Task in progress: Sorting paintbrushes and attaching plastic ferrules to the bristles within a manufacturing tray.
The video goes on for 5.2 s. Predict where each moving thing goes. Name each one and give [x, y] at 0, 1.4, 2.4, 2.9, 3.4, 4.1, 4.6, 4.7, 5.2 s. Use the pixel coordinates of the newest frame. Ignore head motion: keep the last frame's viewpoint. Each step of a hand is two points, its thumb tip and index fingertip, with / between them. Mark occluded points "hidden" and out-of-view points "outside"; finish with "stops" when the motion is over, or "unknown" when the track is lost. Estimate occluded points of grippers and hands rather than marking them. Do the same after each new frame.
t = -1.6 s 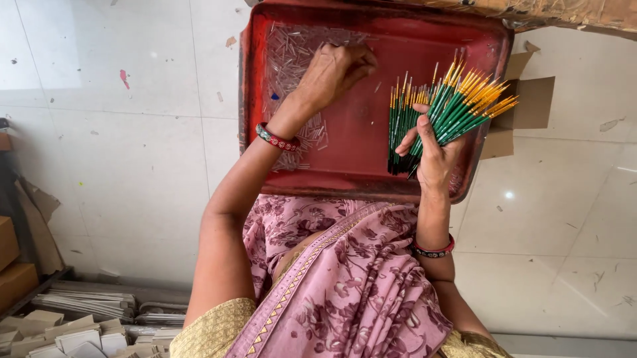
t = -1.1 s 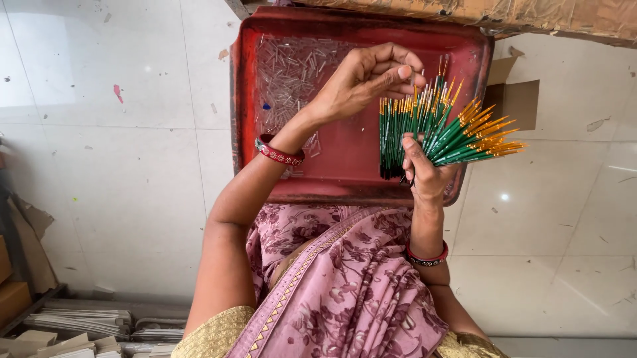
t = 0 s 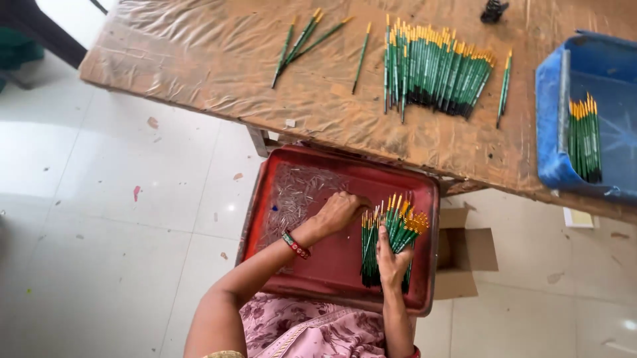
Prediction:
bunch of green paintbrushes: [400, 231] [402, 232] [406, 244] [394, 239] [408, 239] [386, 235] [413, 241] [415, 242] [400, 243]
left hand: [363, 207]/[366, 201] [324, 189]/[326, 188] [368, 201]/[377, 199] [370, 205]/[375, 200] [372, 200]/[379, 199] [375, 204]/[376, 196] [378, 205]/[383, 202] [377, 199]/[385, 197] [372, 210]/[378, 201]
right hand: [382, 230]/[382, 226] [385, 230]/[378, 227] [375, 244]/[381, 244] [374, 238]/[376, 238] [380, 238]/[381, 236] [376, 235]/[383, 239] [390, 240]/[392, 238] [387, 242]/[388, 241] [379, 241]/[383, 240]

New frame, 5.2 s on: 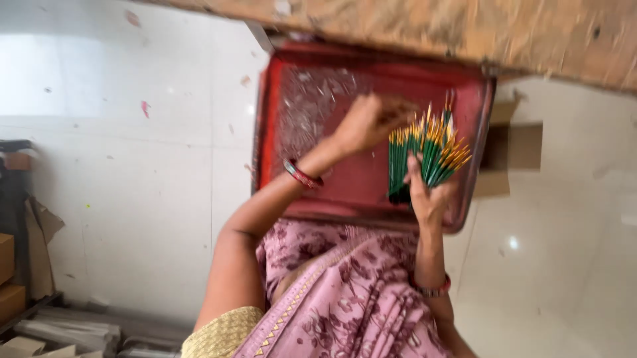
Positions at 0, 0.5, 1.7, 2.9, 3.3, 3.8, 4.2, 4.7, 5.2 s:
bunch of green paintbrushes: [438, 159] [413, 139] [379, 144] [395, 150] [424, 137] [418, 136] [429, 133] [424, 132] [430, 127]
left hand: [406, 121]/[414, 109] [386, 173]/[369, 123] [304, 182]/[308, 171] [301, 79]/[300, 82] [316, 84]/[316, 83] [321, 83]/[324, 79] [317, 79]/[318, 78] [386, 140]/[388, 135] [391, 134]/[395, 127]
right hand: [412, 158]/[417, 156] [396, 146]/[397, 145] [360, 150]/[352, 157] [376, 151]/[366, 159] [404, 138]/[395, 144] [400, 137]/[388, 139] [405, 134]/[400, 127] [394, 138]/[401, 127] [401, 131]/[402, 123]

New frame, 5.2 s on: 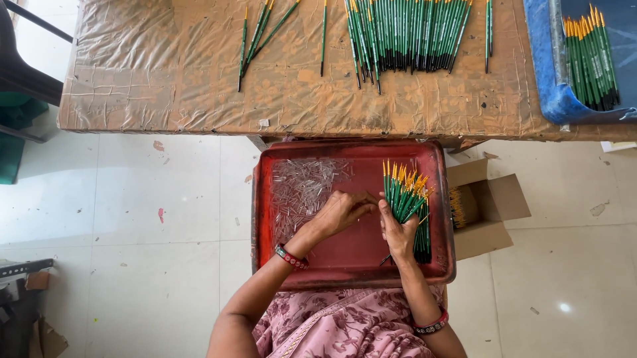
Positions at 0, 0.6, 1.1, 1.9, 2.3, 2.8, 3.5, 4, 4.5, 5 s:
bunch of green paintbrushes: [404, 197] [415, 203] [417, 224] [417, 214] [416, 217] [418, 208] [412, 218] [423, 211] [420, 223] [407, 213]
left hand: [372, 207]/[374, 201] [365, 187]/[370, 184] [365, 173]/[375, 171] [369, 180]/[378, 174] [372, 180]/[380, 178] [369, 190]/[367, 184] [374, 186]/[380, 183] [370, 203]/[368, 193] [368, 182]/[380, 178] [357, 178]/[352, 177]
right hand: [381, 204]/[381, 197] [393, 209]/[394, 205] [381, 226]/[389, 227] [388, 221]/[389, 220] [387, 224]/[389, 223] [394, 210]/[397, 206] [386, 221]/[389, 217] [402, 212]/[402, 208] [389, 230]/[391, 225] [392, 215]/[396, 213]

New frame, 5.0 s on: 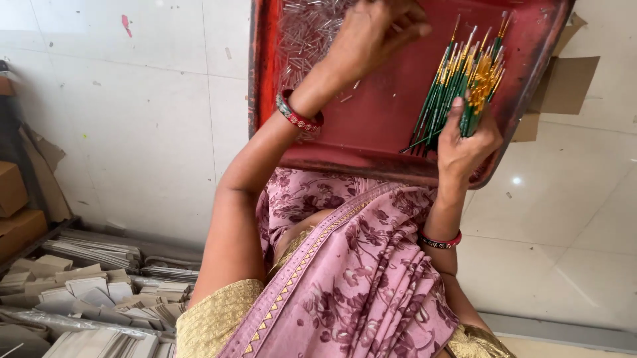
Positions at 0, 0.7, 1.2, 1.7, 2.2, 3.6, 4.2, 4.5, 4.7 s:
bunch of green paintbrushes: [476, 101] [492, 104] [477, 105] [469, 101] [485, 94] [465, 100] [488, 116] [489, 115] [462, 97]
left hand: [423, 32]/[415, 27] [371, 43]/[368, 38] [382, 30]/[382, 22] [395, 26]/[394, 30] [386, 26]/[387, 27] [435, 58]/[442, 41] [453, 55]/[467, 53] [455, 66]/[462, 65] [440, 60]/[443, 46]
right hand: [454, 101]/[458, 97] [458, 101]/[457, 96] [440, 100]/[439, 101] [433, 99]/[433, 98] [456, 96]/[442, 87] [438, 104]/[445, 100] [439, 118]/[439, 117] [440, 114]/[441, 113] [441, 97]/[448, 93]

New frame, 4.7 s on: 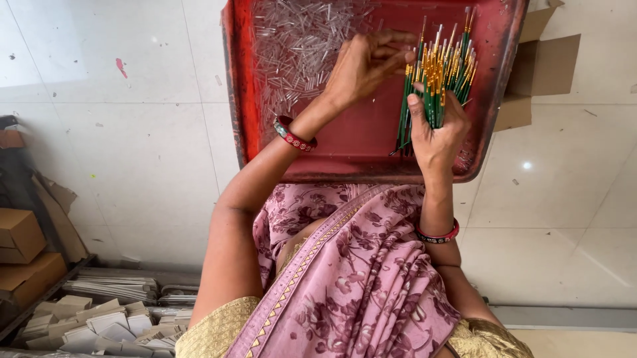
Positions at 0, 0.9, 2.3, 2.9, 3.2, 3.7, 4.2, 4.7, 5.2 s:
bunch of green paintbrushes: [436, 92] [459, 106] [414, 101] [459, 93] [458, 106] [429, 98] [460, 104] [442, 93] [463, 91]
left hand: [410, 59]/[412, 45] [414, 59]/[421, 56] [338, 35]/[337, 40] [384, 52]/[391, 37] [400, 42]/[418, 35] [402, 53]/[404, 43] [409, 53]/[425, 45] [410, 44]/[415, 34] [416, 41]/[425, 33]
right hand: [415, 94]/[423, 90] [414, 114]/[412, 107] [391, 114]/[378, 121] [424, 102]/[421, 97] [412, 116]/[420, 110] [407, 106]/[412, 101] [420, 114]/[426, 104] [412, 97]/[415, 91] [428, 97]/[426, 93]

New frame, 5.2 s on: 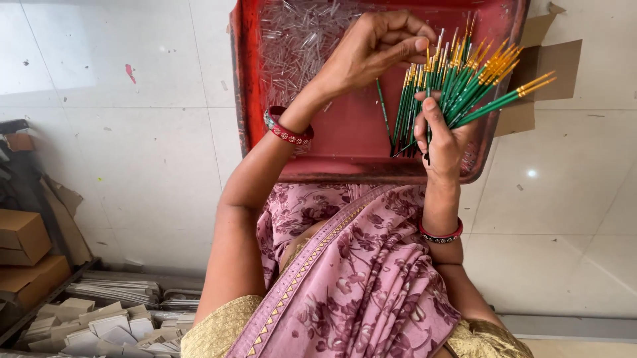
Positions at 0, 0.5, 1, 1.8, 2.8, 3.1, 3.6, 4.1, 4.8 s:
bunch of green paintbrushes: [468, 93] [466, 100] [431, 77] [438, 87] [471, 100] [468, 102] [468, 103] [466, 112] [447, 92]
left hand: [421, 43]/[430, 36] [424, 49]/[428, 51] [393, 59]/[381, 42] [330, 69]/[333, 68] [414, 46]/[430, 38] [419, 48]/[434, 43] [407, 83]/[403, 70] [413, 53]/[432, 46] [400, 83]/[401, 64]
right hand: [433, 99]/[431, 95] [424, 105]/[424, 102] [412, 80]/[415, 77] [415, 95]/[414, 93] [425, 110]/[423, 108] [426, 111]/[430, 106] [441, 104]/[437, 93] [423, 122]/[424, 120] [428, 92]/[413, 95]

